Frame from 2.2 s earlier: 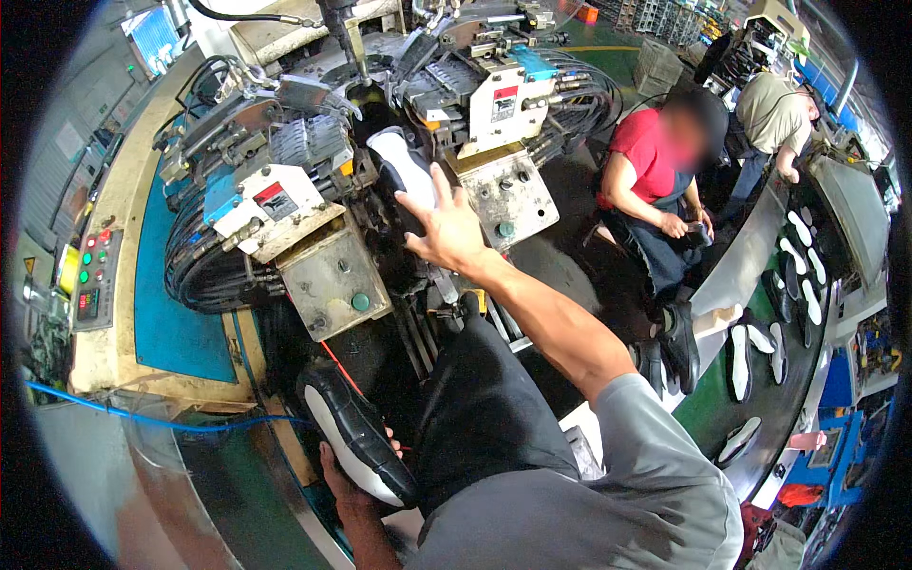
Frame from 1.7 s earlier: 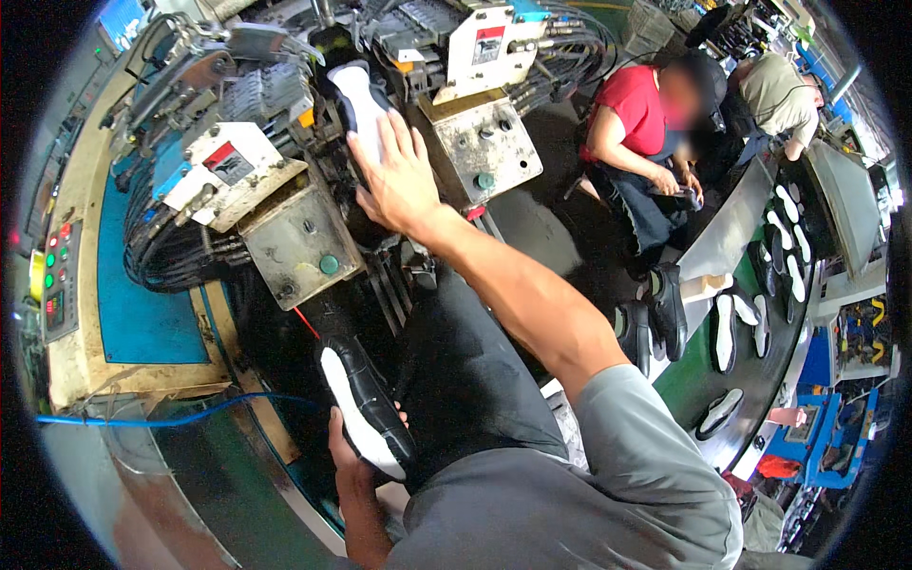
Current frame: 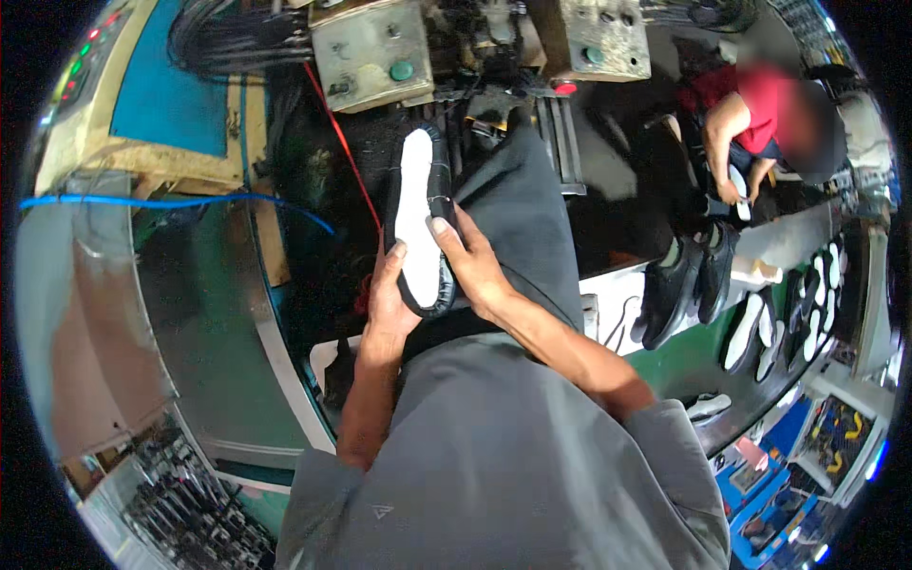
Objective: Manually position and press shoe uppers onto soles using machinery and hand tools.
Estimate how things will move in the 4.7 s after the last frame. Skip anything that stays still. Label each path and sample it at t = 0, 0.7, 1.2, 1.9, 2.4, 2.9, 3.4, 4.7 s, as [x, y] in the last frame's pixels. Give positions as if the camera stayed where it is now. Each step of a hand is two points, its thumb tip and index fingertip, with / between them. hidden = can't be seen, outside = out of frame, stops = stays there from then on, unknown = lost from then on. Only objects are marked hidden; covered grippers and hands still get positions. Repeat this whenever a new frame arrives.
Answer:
black shoe with white insole: [420, 221] [199, 231] hidden hidden hidden hidden [214, 226] [214, 226]
black shoe with white insole: [704, 409] [704, 409] [704, 409] [686, 411] [630, 420] [613, 271] [588, 267] [581, 266]
left hand: [401, 248]/[412, 219] [238, 238]/[225, 227] [586, 253]/[595, 241] [574, 244]/[582, 238] [611, 284]/[618, 273] [616, 195]/[619, 172] [558, 162]/[563, 158] [569, 191]/[577, 169]
right hand: [435, 220]/[443, 203] [442, 274]/[436, 262] [636, 363]/[631, 362] [660, 415]/[656, 428] [620, 419]/[620, 432] [577, 300]/[599, 262] [567, 235]/[593, 180] [556, 218]/[581, 172]

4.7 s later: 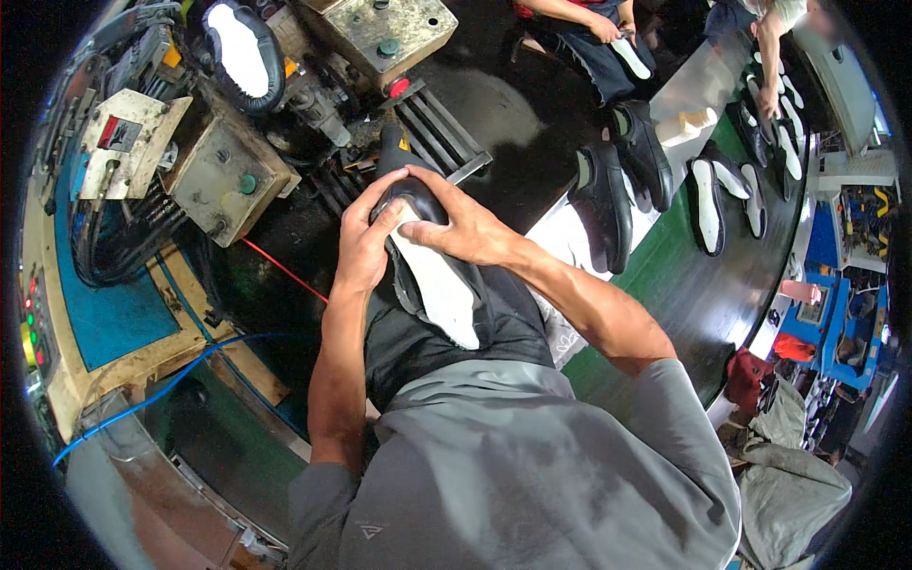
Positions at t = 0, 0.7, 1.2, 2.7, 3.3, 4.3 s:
black shoe with white insole: [242, 54] [242, 54] [242, 54] [235, 50] [211, 278] [288, 305]
black shoe with white insole: [433, 271] [453, 258] [443, 251] [385, 84] [228, 16] [219, 30]
left hand: [400, 201]/[404, 171] [423, 206]/[419, 183] [436, 286]/[420, 252] [219, 53]/[240, 45] [203, 280]/[198, 226] [283, 338]/[280, 292]
right hand: [407, 231]/[414, 169] [435, 202]/[432, 169] [472, 268]/[478, 239] [428, 217]/[406, 157] [254, 104]/[235, 64] [241, 108]/[228, 63]

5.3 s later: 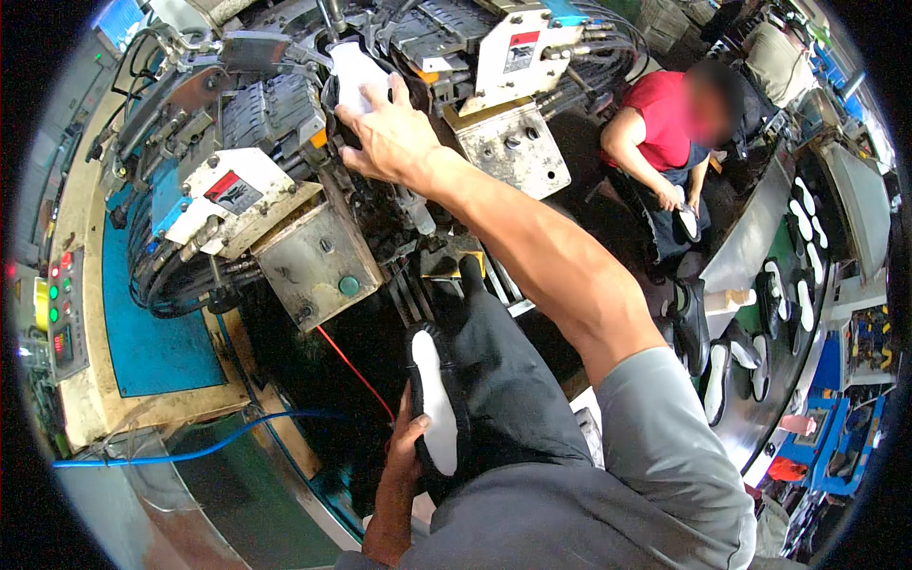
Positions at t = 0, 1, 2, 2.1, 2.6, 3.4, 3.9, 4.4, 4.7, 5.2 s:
black shoe with white insole: [435, 402] [390, 430] hidden hidden hidden hidden hidden hidden hidden hidden
black shoe with white insole: [715, 382] [715, 382] [715, 382] [715, 382] [698, 397] [595, 438] [530, 447] [539, 435] [543, 430] [545, 421]
left hand: [429, 422]/[413, 381] [381, 445]/[374, 418] [578, 399]/[589, 384] [571, 403]/[580, 390] [568, 383]/[574, 373] [577, 351]/[573, 334] [490, 380]/[490, 352] [506, 372]/[499, 343] [509, 390]/[507, 344] [517, 366]/[508, 335]
right hand: [346, 157]/[342, 110] [501, 352]/[496, 323] [642, 451]/[640, 449] [677, 450]/[688, 444] [683, 400]/[706, 393] [568, 450]/[591, 398] [514, 403]/[526, 361] [520, 391]/[534, 348] [528, 382]/[536, 343] [532, 377]/[536, 343]

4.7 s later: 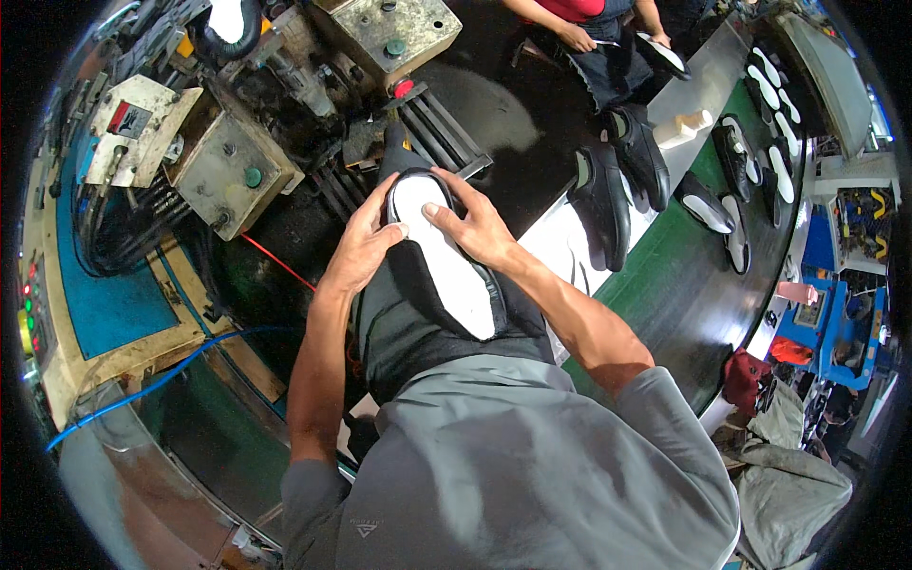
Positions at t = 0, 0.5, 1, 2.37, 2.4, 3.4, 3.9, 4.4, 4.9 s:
black shoe with white insole: [225, 23] [225, 23] [225, 23] [225, 23] [225, 23] [225, 271] [246, 212] [250, 161] [297, 196]
black shoe with white insole: [445, 256] [447, 245] [446, 251] [417, 198] [420, 185] [226, 32] [225, 16] hidden hidden
left hand: [406, 223]/[402, 178] [415, 197]/[405, 171] [420, 193]/[410, 176] [333, 159]/[338, 150] [315, 146]/[320, 140] [231, 327]/[234, 280] [275, 283]/[238, 229] [296, 230]/[231, 189] [342, 246]/[272, 202]
right hand: [426, 209]/[436, 172] [433, 204]/[439, 175] [440, 205]/[446, 186] [468, 293]/[445, 254] [470, 286]/[451, 242] [262, 98]/[234, 66] [244, 70]/[222, 40] [234, 58]/[217, 35] [406, 146]/[391, 116]

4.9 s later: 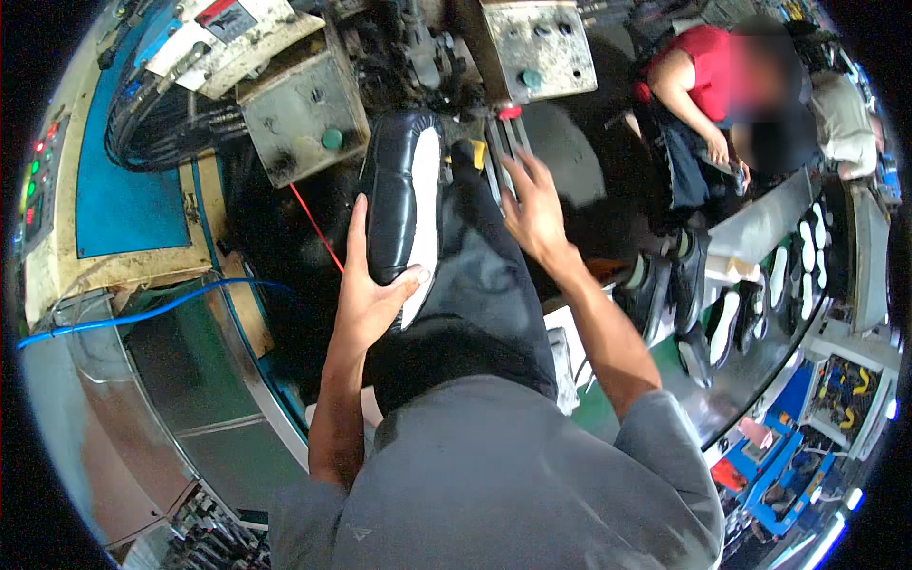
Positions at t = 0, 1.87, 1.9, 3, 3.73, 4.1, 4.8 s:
black shoe with white insole: [403, 217] [476, 292] [476, 292] [470, 291] [472, 292] [474, 291] [482, 289]
left hand: [419, 274]/[361, 196] [474, 290]/[449, 233] [474, 290]/[449, 233] [471, 283]/[439, 238] [464, 283]/[439, 236] [468, 284]/[443, 237] [480, 276]/[449, 233]
right hand: [506, 191]/[506, 155] [512, 295]/[520, 290] [513, 293]/[520, 288] [521, 285]/[527, 275] [495, 286]/[506, 301] [500, 286]/[512, 298] [520, 276]/[539, 275]

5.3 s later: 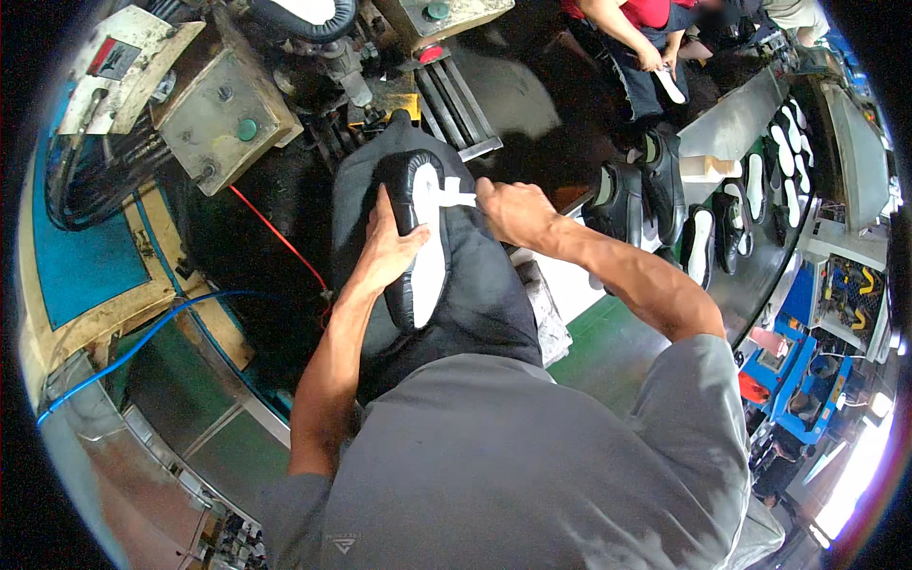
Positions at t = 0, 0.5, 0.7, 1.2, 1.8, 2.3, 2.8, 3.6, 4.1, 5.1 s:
black shoe with white insole: [416, 239] [416, 244] [416, 238] [424, 233] [348, 268] [172, 386] [141, 365] stops
black shoe with white insole: [305, 14] [305, 14] [305, 14] [305, 14] [305, 14] [305, 14] outside [413, 244] [417, 240] [180, 405]
metal lasting pliers: [462, 198] [446, 197] [452, 200] [433, 193] [444, 213] [406, 244] [416, 244] [464, 194] [430, 219] [462, 222]
left hand: [424, 229]/[380, 186] [430, 238]/[382, 188] [415, 248]/[375, 211] [426, 270]/[389, 221] [341, 307]/[317, 263] [174, 382]/[167, 376] outside [417, 242]/[381, 204] [427, 289]/[385, 227] [197, 395]/[181, 401]
right hand: [494, 212]/[495, 196] [466, 210]/[474, 194] [483, 199]/[488, 184] [465, 201]/[465, 186] [453, 240]/[459, 224] [430, 260]/[433, 244] [436, 262]/[439, 247] [490, 217]/[494, 199] [453, 233]/[460, 216] [468, 248]/[467, 235]

